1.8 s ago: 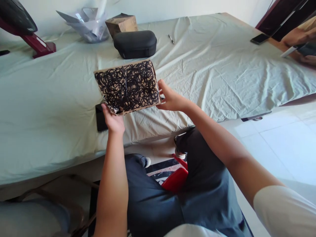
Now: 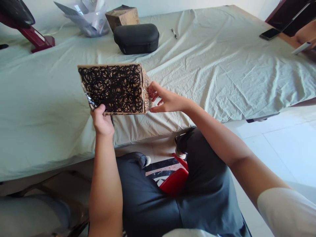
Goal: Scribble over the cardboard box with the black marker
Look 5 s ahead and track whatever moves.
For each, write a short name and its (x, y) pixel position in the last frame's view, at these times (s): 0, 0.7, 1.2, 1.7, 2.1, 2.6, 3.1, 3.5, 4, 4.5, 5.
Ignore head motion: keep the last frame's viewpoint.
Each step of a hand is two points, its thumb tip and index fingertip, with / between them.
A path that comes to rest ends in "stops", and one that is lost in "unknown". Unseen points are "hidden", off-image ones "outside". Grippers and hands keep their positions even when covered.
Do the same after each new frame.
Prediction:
scribbled cardboard box: (115, 89) (118, 86) (122, 84) (136, 97) (133, 101) (128, 98) (126, 98) stops
black marker: hidden hidden hidden hidden hidden hidden (157, 92) (160, 93) (172, 78) (183, 70) (181, 82)
left hand: (104, 106)/(102, 95) (105, 107)/(104, 92) (129, 117)/(107, 90) (150, 119)/(111, 81) (117, 110)/(119, 92) (124, 110)/(113, 85) (123, 112)/(109, 87) (122, 111)/(109, 88) (124, 110)/(105, 82) (124, 110)/(107, 82) (123, 109)/(107, 84)
right hand: (151, 110)/(148, 96) (151, 110)/(149, 93) (150, 94)/(148, 86) (153, 76)/(150, 78) (147, 81)/(152, 91) (152, 92)/(152, 87) (155, 93)/(154, 95) (152, 90)/(159, 96) (169, 73)/(161, 71) (177, 53)/(167, 60) (158, 71)/(161, 74)

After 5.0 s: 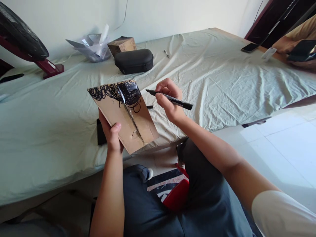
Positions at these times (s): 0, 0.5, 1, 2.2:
black marker: (170, 99) (167, 103) (161, 104) (162, 105)
left hand: (122, 125)/(108, 105) (118, 122)/(100, 102) (119, 124)/(104, 105) (126, 126)/(112, 105)
right hand: (150, 91)/(154, 92) (149, 97)/(154, 101) (140, 98)/(148, 99) (138, 96)/(143, 96)

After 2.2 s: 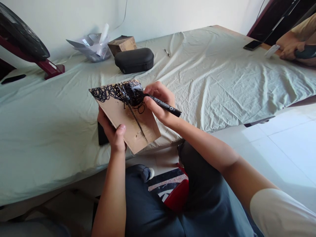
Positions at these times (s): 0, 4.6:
black marker: (162, 105) (157, 80)
left hand: (126, 126)/(113, 106) (117, 122)/(104, 103)
right hand: (139, 96)/(143, 95) (166, 81)/(152, 75)

